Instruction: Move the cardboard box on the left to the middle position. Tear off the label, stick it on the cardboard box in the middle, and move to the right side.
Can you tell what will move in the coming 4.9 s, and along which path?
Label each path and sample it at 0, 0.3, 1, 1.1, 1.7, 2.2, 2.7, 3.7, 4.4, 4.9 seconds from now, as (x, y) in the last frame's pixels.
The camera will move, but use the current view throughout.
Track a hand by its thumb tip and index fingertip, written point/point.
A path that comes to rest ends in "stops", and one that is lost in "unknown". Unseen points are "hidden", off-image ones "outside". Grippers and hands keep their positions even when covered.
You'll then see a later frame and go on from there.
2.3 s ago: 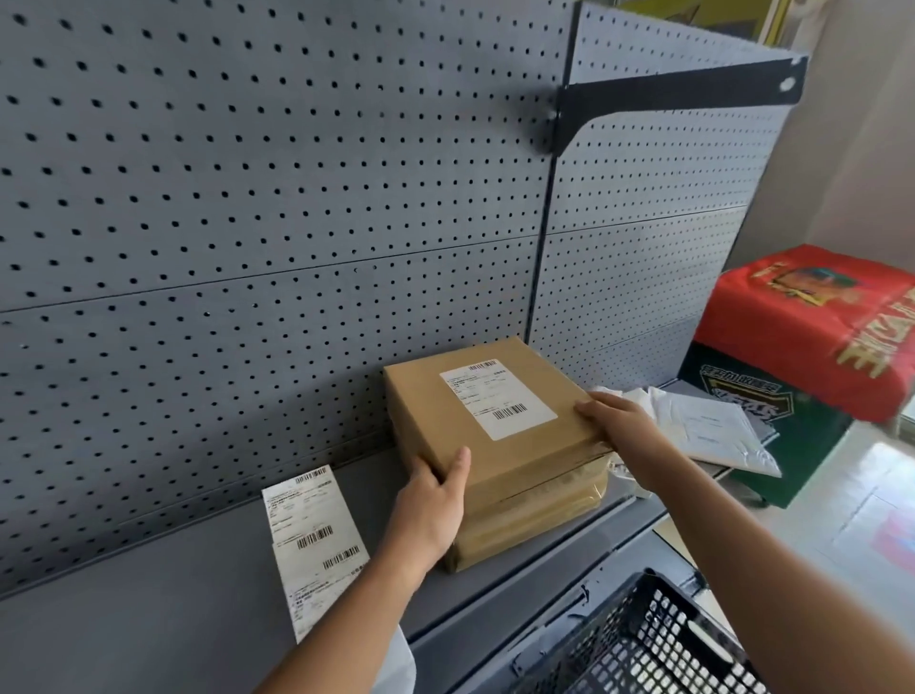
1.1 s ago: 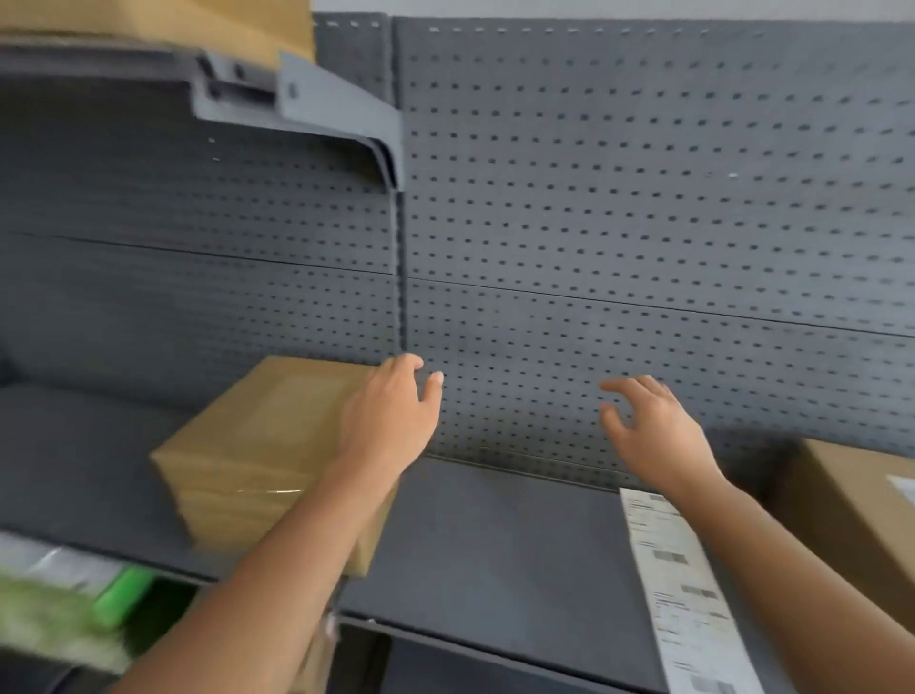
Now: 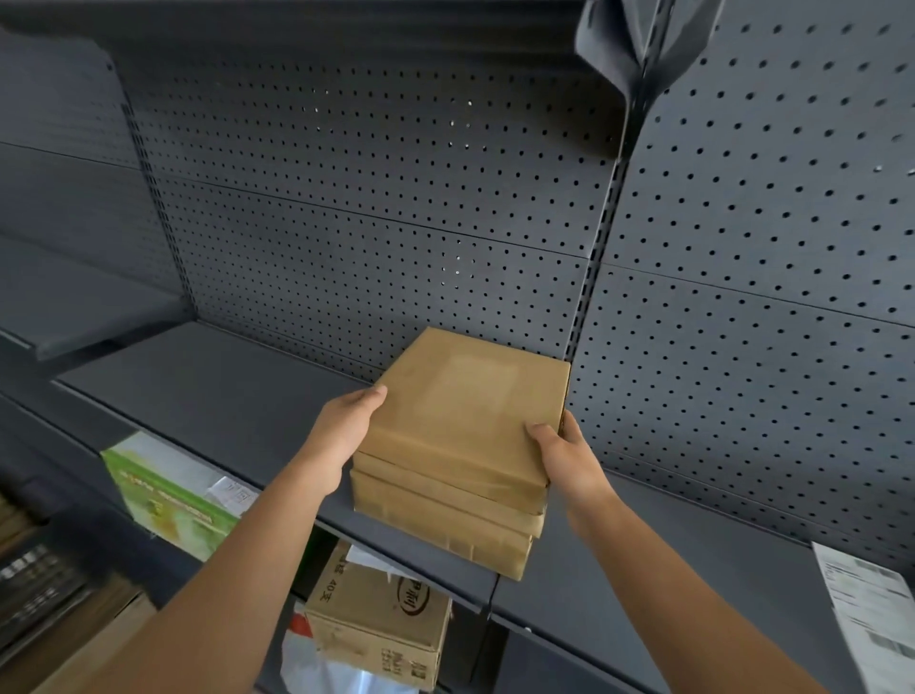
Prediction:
brown cardboard box: (465, 412) (521, 429) (787, 547) (798, 566) (779, 594) (806, 610) stops
long strip of shipping labels: (872, 618) (872, 618) (872, 618) (872, 618) (872, 618) (872, 618) outside outside outside outside
left hand: (386, 381)/(383, 384) (436, 382)/(437, 382) (653, 485)/(632, 495) (659, 501)/(636, 511) (650, 549)/(618, 544) (799, 573)/(776, 516) outside outside outside outside
right hand: (535, 421)/(540, 407) (594, 432)/(591, 421) (860, 557)/(842, 533) (865, 572)/(853, 549) (827, 608)/(823, 583) outside outside outside outside outside

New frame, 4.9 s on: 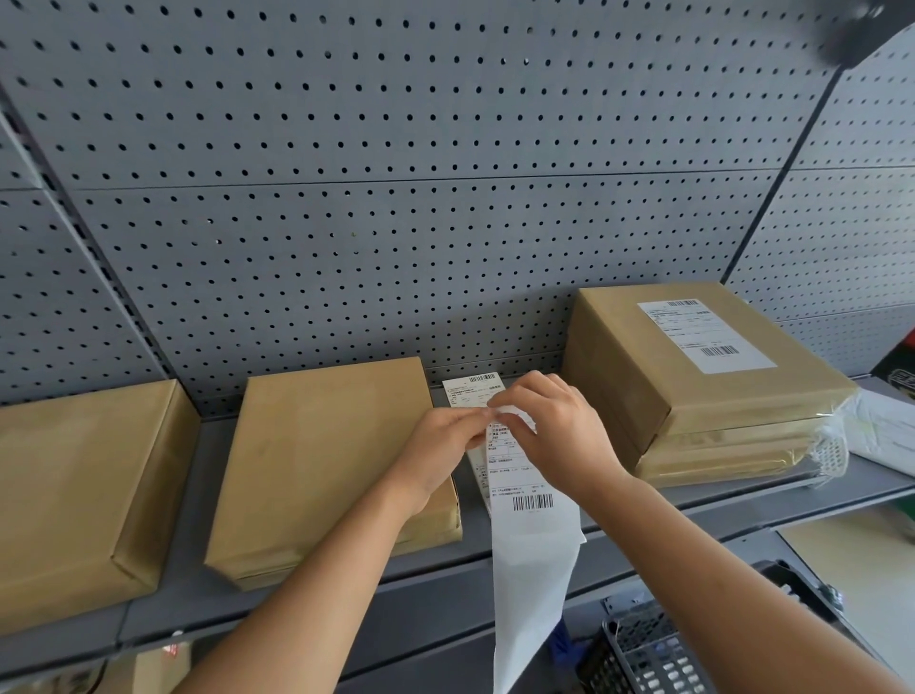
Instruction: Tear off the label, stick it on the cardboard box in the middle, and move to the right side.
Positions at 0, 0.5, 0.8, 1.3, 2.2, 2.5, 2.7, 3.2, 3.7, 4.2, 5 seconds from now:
long strip of shipping labels: (532, 527) (527, 523) (524, 526) (470, 513) (539, 506) (547, 508) (521, 482) stops
white barcode shipping label: (518, 469) (513, 467) (511, 466) (505, 433) (618, 350) (594, 356) (554, 370) (411, 409) (317, 414) (328, 426) (334, 444)
left hand: (493, 408)/(515, 416) (480, 396)/(503, 416) (489, 400)/(501, 420) (487, 410)/(495, 425) (503, 428)/(500, 448) (488, 425)/(505, 431) (467, 394)/(498, 403) (386, 379)/(393, 383) (272, 394)/(284, 393) (286, 413)/(294, 414) (300, 429)/(283, 403)
right hand: (503, 415)/(496, 406) (502, 413)/(495, 410) (509, 414)/(501, 413) (571, 376)/(561, 375) (714, 275)/(714, 254) (697, 270)/(692, 247) (620, 291)/(606, 276) (428, 325)/(403, 300) (358, 386)/(347, 390) (359, 403)/(353, 406) (362, 420)/(366, 397)

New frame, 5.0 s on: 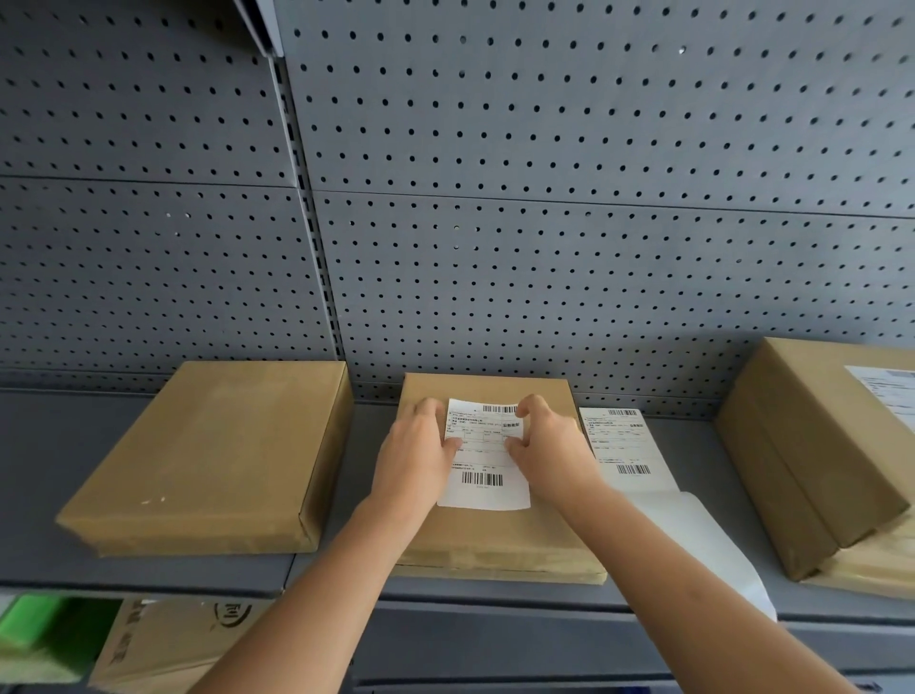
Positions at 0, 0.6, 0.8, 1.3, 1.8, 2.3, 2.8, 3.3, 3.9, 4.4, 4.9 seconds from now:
brown cardboard box: (493, 475) (493, 475) (493, 475) (493, 475) (493, 475) (493, 475) (493, 475) (493, 471) (679, 372) outside outside
white barcode shipping label: (485, 454) (477, 456) (477, 454) (481, 452) (481, 452) (481, 452) (481, 452) (485, 451) (693, 344) outside outside
left hand: (457, 433)/(443, 403) (474, 425)/(475, 391) (471, 423)/(470, 387) (460, 441)/(459, 400) (442, 466)/(438, 421) (466, 523)/(467, 465) (389, 496)/(367, 458) (418, 481)/(418, 472) (614, 380)/(619, 364) outside/(899, 352) outside
right hand: (514, 436)/(519, 413) (486, 435)/(481, 403) (487, 436)/(489, 402) (499, 448)/(503, 410) (521, 476)/(526, 434) (492, 537)/(486, 477) (598, 512)/(603, 473) (573, 483)/(575, 469) (873, 392)/(852, 379) outside outside

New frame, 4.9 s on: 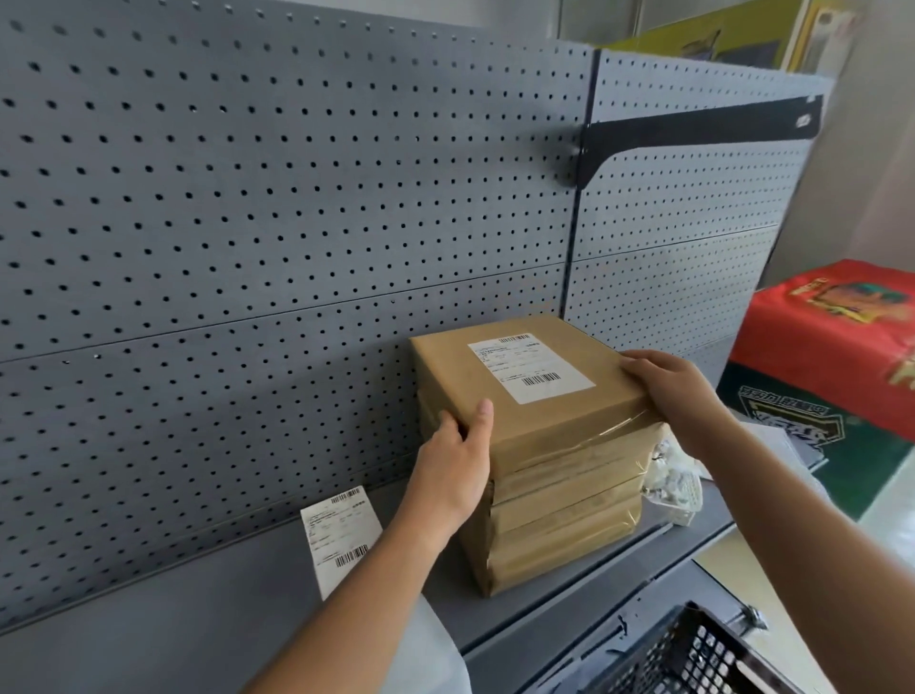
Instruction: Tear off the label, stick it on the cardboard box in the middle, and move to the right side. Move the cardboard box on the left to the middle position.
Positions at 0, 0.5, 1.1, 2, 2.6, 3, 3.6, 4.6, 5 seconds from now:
brown cardboard box: (536, 386) (507, 398) stops
brown cardboard box: outside outside outside outside outside (71, 669) (119, 678) (103, 687) (103, 687)
long strip of shipping labels: (400, 630) (400, 630) (400, 630) (400, 630) (400, 630) (400, 630) (400, 630) (381, 635) (382, 626)
left hand: (484, 399)/(474, 404) (470, 405)/(444, 397) (54, 504)/(57, 490) outside outside outside outside (292, 581)/(300, 560) (303, 551)/(320, 572)
right hand: (622, 360)/(613, 355) (623, 352)/(619, 344) (339, 396)/(337, 379) outside outside (190, 599)/(228, 561) (230, 612)/(252, 579) (395, 607)/(385, 573) (400, 522)/(384, 518)

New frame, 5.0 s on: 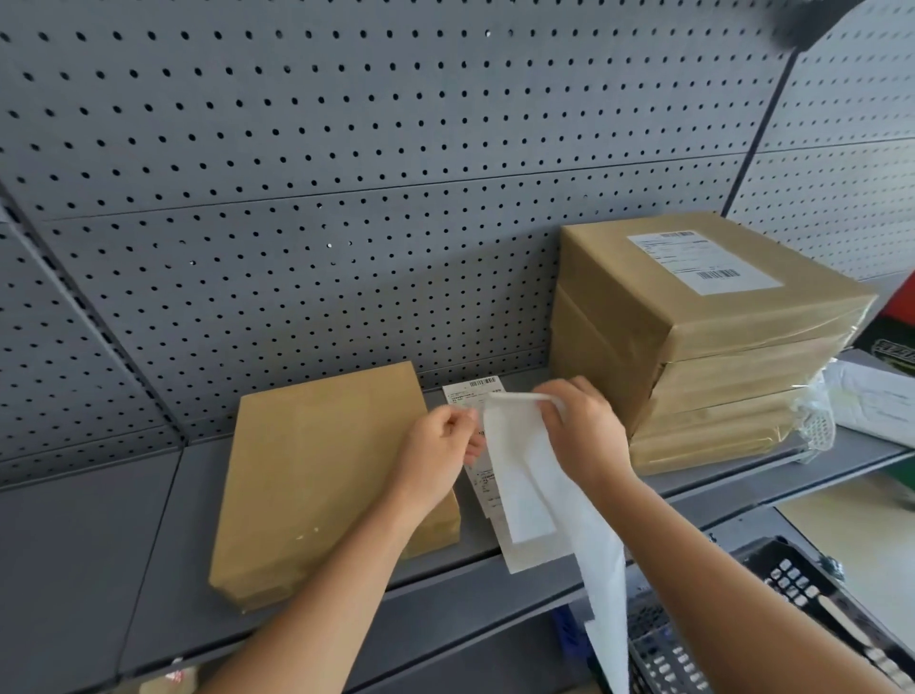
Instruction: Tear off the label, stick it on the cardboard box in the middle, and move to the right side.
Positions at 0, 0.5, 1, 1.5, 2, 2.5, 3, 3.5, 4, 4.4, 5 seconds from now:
long strip of shipping labels: (540, 479) (548, 472) (557, 459) (565, 455) (534, 529) (541, 536) (545, 539) (485, 530) (500, 493) (544, 514) (516, 457)
white barcode shipping label: hidden hidden hidden (547, 406) (526, 452) (523, 474) (524, 469) (505, 442) (525, 370) (512, 362) (420, 420)
left hand: (470, 407)/(480, 428) (499, 398)/(530, 423) (508, 432)/(520, 427) (481, 399)/(493, 395) (487, 409)/(498, 403) (494, 423)/(495, 425) (497, 420)/(497, 425) (492, 425)/(500, 419) (482, 431)/(489, 438) (487, 442)/(499, 445) (387, 396)/(404, 403)
right hand: (553, 398)/(535, 393) (577, 382)/(552, 371) (613, 374)/(591, 356) (651, 457)/(632, 432) (589, 480)/(572, 475) (504, 417)/(488, 410) (502, 417)/(494, 417) (555, 380)/(541, 384) (586, 316)/(563, 312) (581, 283)/(560, 270) (416, 353)/(394, 335)

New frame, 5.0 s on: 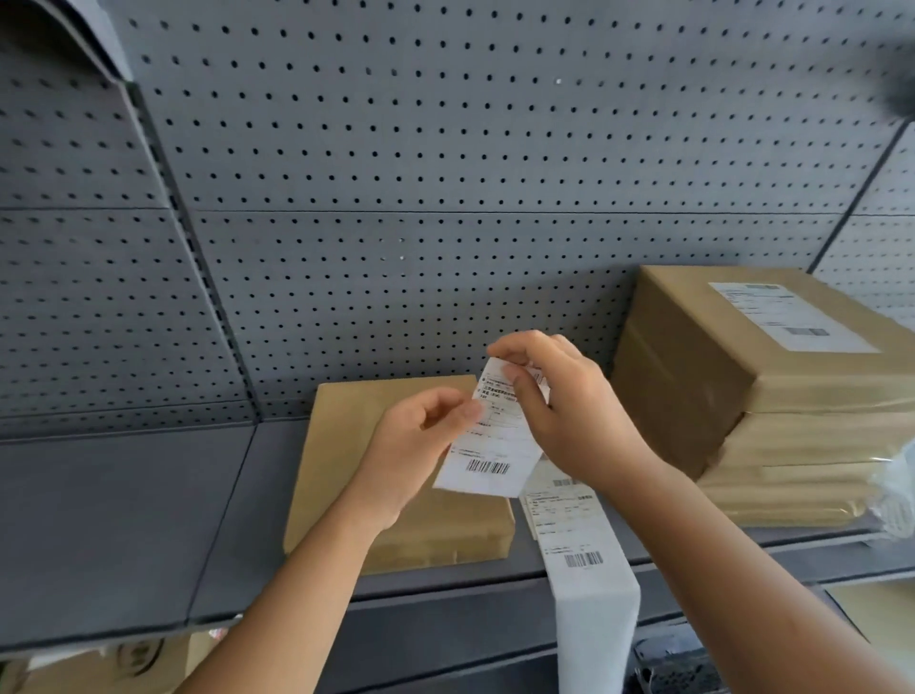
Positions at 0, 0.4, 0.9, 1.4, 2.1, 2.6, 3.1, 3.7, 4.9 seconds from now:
white barcode shipping label: (496, 429) (409, 426) (395, 439) (405, 444) (403, 452) (398, 452) (397, 442) (397, 442) (403, 449)
left hand: (471, 402)/(483, 412) (373, 397)/(381, 404) (358, 423)/(367, 423) (375, 427)/(371, 431) (388, 419)/(388, 383) (379, 425)/(377, 392) (381, 462)/(381, 418) (349, 476)/(342, 430) (323, 488)/(323, 476)
right hand: (507, 367)/(488, 347) (444, 377)/(443, 357) (424, 417)/(425, 409) (434, 425)/(437, 403) (418, 428)/(414, 401) (409, 431)/(412, 399) (394, 462)/(391, 425) (439, 474)/(445, 434) (470, 477)/(490, 455)

